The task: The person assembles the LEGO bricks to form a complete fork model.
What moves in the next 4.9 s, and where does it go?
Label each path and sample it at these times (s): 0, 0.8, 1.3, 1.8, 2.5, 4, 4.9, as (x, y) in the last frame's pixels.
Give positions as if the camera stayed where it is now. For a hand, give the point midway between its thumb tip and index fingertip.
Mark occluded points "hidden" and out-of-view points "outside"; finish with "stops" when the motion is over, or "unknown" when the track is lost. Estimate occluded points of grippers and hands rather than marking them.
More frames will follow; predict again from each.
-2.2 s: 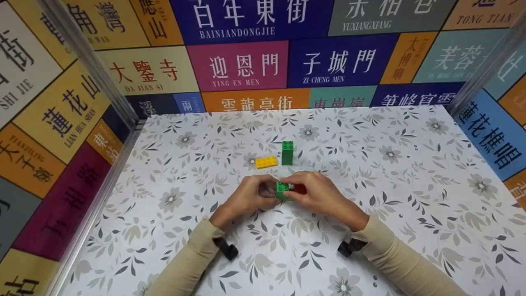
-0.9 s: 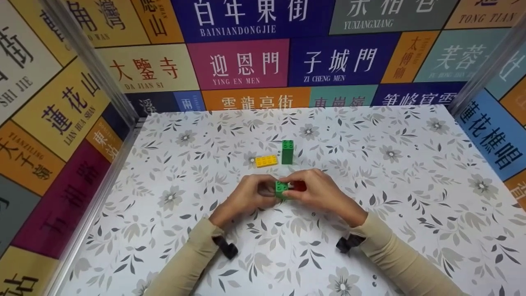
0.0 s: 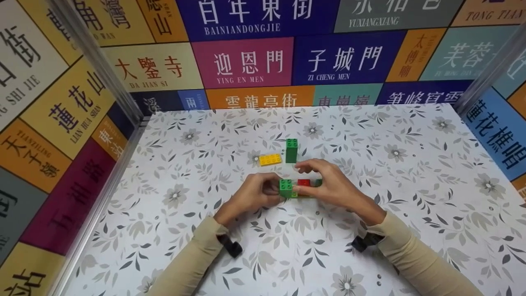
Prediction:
green and red LEGO bricks on lime plate: (302, 188) (305, 189) (304, 189) (303, 189) (304, 189) (308, 174) (304, 175)
flat yellow LEGO plate: (270, 160) (270, 160) (269, 158) (270, 157) (271, 161) (284, 182) (300, 193)
left hand: (288, 190) (289, 189) (268, 160) (272, 152) (270, 158) (282, 178) (291, 177)
right hand: (300, 176) (325, 191) (324, 192) (326, 192) (326, 192) (330, 176) (327, 178)

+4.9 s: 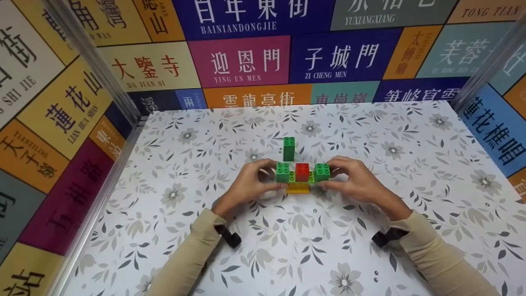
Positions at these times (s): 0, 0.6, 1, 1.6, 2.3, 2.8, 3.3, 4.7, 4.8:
left hand: (289, 175) (282, 179) (282, 182) (282, 184) stops

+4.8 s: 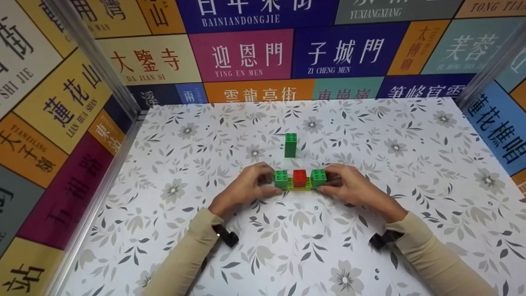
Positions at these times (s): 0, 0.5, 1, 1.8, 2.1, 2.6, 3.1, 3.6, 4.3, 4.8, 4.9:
green and red LEGO bricks on lime plate: (299, 179) (300, 180) (301, 180) (302, 179) (302, 178) (302, 179) (302, 179) (305, 167) (315, 148) stops
flat yellow LEGO plate: (299, 189) (300, 190) (301, 190) (301, 189) (301, 189) (301, 189) (301, 189) (304, 176) (314, 159) stops
tall green LEGO brick: (290, 146) (290, 146) (290, 146) (290, 146) (290, 146) (290, 145) (289, 146) (286, 146) (288, 154) (302, 165) (305, 168)
left hand: (284, 184) (289, 180) (290, 181) (278, 158) (286, 142) (294, 137) (292, 139) (288, 141) (289, 147) (302, 160) (306, 162)
right hand: (322, 180) (321, 180) (320, 180) (321, 181) (321, 182) (321, 182) (322, 180) (327, 168) (339, 149) stops

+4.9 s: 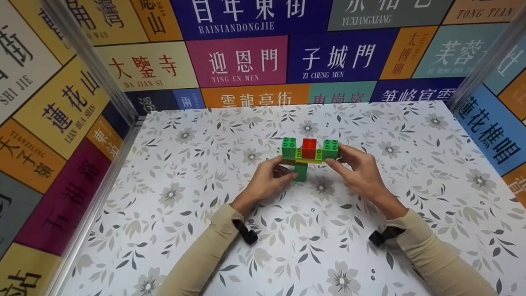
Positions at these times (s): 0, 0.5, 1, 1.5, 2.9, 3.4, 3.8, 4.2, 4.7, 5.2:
left hand: (302, 165) (303, 161) (290, 149) (291, 150) (289, 151) (291, 154) (291, 155) (293, 154) stops

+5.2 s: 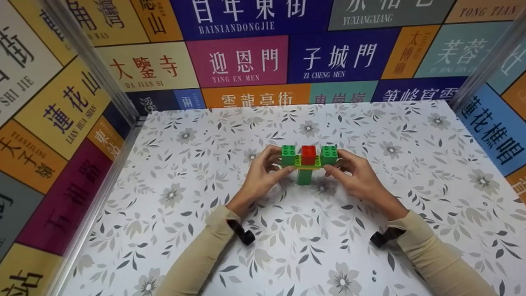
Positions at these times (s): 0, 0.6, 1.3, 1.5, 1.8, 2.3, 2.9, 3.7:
left hand: (295, 157) (296, 157) (296, 157) (296, 158) (296, 158) (296, 158) (292, 153) (287, 151)

